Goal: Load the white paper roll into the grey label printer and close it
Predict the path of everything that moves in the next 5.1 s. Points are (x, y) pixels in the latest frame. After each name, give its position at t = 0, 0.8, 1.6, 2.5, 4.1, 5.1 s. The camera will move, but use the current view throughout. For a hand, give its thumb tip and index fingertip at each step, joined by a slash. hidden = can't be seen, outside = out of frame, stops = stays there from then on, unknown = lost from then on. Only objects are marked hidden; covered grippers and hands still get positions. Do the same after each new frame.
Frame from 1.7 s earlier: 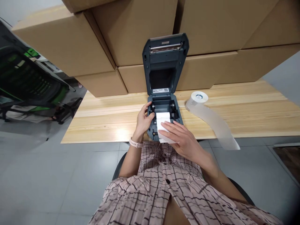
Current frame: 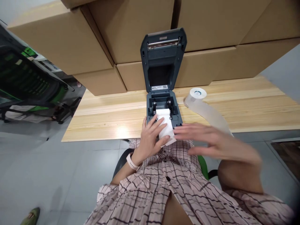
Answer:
grey label printer with hinged lid: (161, 91) (164, 106) (163, 113) (164, 111) (165, 103) (161, 89)
small white paper roll: (163, 114) (167, 141) (167, 141) (167, 141) (167, 141) (163, 115)
left hand: (167, 136)/(169, 124) (147, 145)/(147, 132) (148, 133)/(145, 126) (153, 136)/(152, 151) (157, 99)/(147, 78) (154, 101)/(148, 86)
right hand: (185, 146)/(171, 135) (184, 100)/(170, 97) (176, 120)/(165, 118) (164, 124)/(163, 121) (158, 111)/(156, 110) (160, 115)/(151, 111)

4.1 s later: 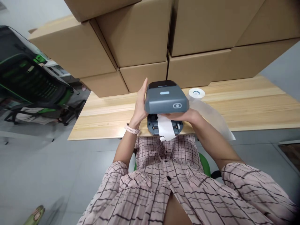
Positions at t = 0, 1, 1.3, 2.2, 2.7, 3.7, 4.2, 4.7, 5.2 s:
grey label printer with hinged lid: (165, 103) (161, 90) stops
small white paper roll: (165, 123) (163, 114) (163, 115) (191, 99) (180, 98) stops
large white paper roll: (196, 95) (196, 95) (196, 95) (196, 95) (196, 95) (196, 97) (175, 103) (160, 108) (161, 106)
left hand: (157, 99)/(148, 80) (154, 101)/(149, 88) (156, 109)/(150, 93) (151, 111)/(152, 97) (151, 111)/(152, 98) (151, 111)/(152, 97) (152, 111)/(151, 95) (150, 110)/(151, 96) (150, 109)/(151, 101)
right hand: (158, 110)/(156, 110) (160, 114)/(152, 110) (160, 114)/(154, 113) (190, 103)/(183, 95) (182, 100)/(175, 96) (196, 103)/(190, 94) unknown

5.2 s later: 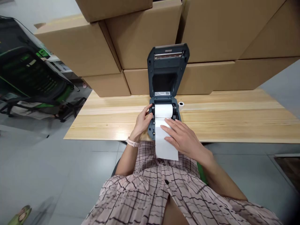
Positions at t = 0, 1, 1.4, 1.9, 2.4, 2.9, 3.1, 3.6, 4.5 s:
grey label printer with hinged lid: (165, 95) (164, 95) (167, 115) (165, 116) (165, 116) (166, 116) (166, 116) (166, 116) (166, 97)
large white paper roll: (164, 111) (164, 111) (167, 145) (167, 150) stops
left hand: (152, 113)/(153, 105) (164, 135)/(149, 118) (163, 145)/(146, 121) (160, 125)/(148, 110) (155, 140)/(150, 136) (167, 151)/(159, 161) (146, 137)/(147, 147) (160, 138)/(147, 121) (151, 107)/(147, 98)
right hand: (165, 138)/(158, 128) (205, 36)/(182, 39) (193, 125)/(169, 113) (182, 134)/(169, 125) (181, 131)/(169, 125) (179, 131)/(166, 122) (170, 130)/(163, 124) (181, 136)/(184, 117) (189, 69)/(190, 46)

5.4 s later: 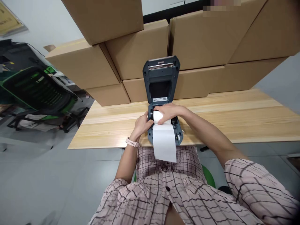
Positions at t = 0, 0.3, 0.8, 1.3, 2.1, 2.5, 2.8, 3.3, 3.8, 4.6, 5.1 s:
small white paper roll: (180, 109) (180, 109) (180, 109) (179, 109) (164, 124) (160, 124) (161, 123) stops
large white paper roll: (161, 117) (176, 113) (197, 116) stops
left hand: (151, 122)/(152, 113) (151, 122)/(152, 112) (151, 122)/(151, 112) (151, 123)/(151, 112) (153, 121)/(150, 111) (155, 120)/(151, 108) (156, 120)/(152, 108) (157, 119)/(152, 108) (157, 119)/(152, 108) (173, 147)/(173, 131) (164, 156)/(170, 145)
right hand: (158, 125)/(153, 111) (184, 127)/(164, 105) (199, 112)/(194, 104) (181, 112)/(175, 110) (161, 123)/(157, 121) (164, 133)/(156, 128) (161, 142)/(157, 132) (160, 150)/(158, 136) (168, 144)/(158, 139) (192, 130)/(178, 115) (188, 55)/(168, 64)

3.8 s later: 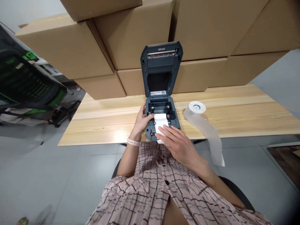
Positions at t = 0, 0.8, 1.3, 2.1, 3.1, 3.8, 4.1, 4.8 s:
grey label printer with hinged lid: (160, 94) (160, 94) (161, 96) (163, 116) (162, 115) (164, 100) (160, 94) (161, 93)
small white paper roll: (160, 118) (161, 117) (161, 119) (165, 144) (165, 144) (165, 144) (165, 144) (159, 118)
left hand: (155, 114)/(149, 101) (171, 143)/(171, 126) (163, 152)/(169, 141) (157, 127)/(146, 113) (137, 131)/(139, 143) (139, 105)/(136, 93) (152, 110)/(149, 101) (151, 116)/(147, 99)
right hand: (166, 140)/(156, 135) (194, 126)/(180, 110) (194, 40)/(168, 52) (179, 130)/(166, 122) (163, 131)/(162, 124) (187, 87)/(184, 62) (180, 36)/(182, 33) (158, 120)/(152, 117)

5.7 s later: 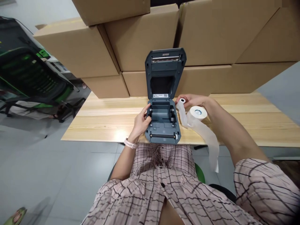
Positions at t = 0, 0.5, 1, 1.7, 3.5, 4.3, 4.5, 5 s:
grey label printer with hinged lid: (163, 97) (163, 97) (163, 97) (163, 97) (162, 98) (162, 117) (163, 118) (163, 120)
large white paper roll: (197, 116) (197, 115) (176, 105) (159, 114) (164, 151) (164, 151) (164, 151) (165, 157)
left hand: (150, 119)/(151, 104) (150, 118)/(149, 101) (151, 117)/(147, 101) (150, 118)/(149, 102) (159, 136)/(143, 120) (155, 127)/(143, 111) (157, 128)/(145, 112) (158, 150)/(154, 144)
right hand: (180, 108)/(177, 103) (198, 124)/(191, 111) (171, 119)/(164, 105) (159, 127)/(152, 117) (199, 39)/(179, 38) (179, 143)/(165, 129) (174, 141)/(164, 131) (180, 139)/(165, 126)

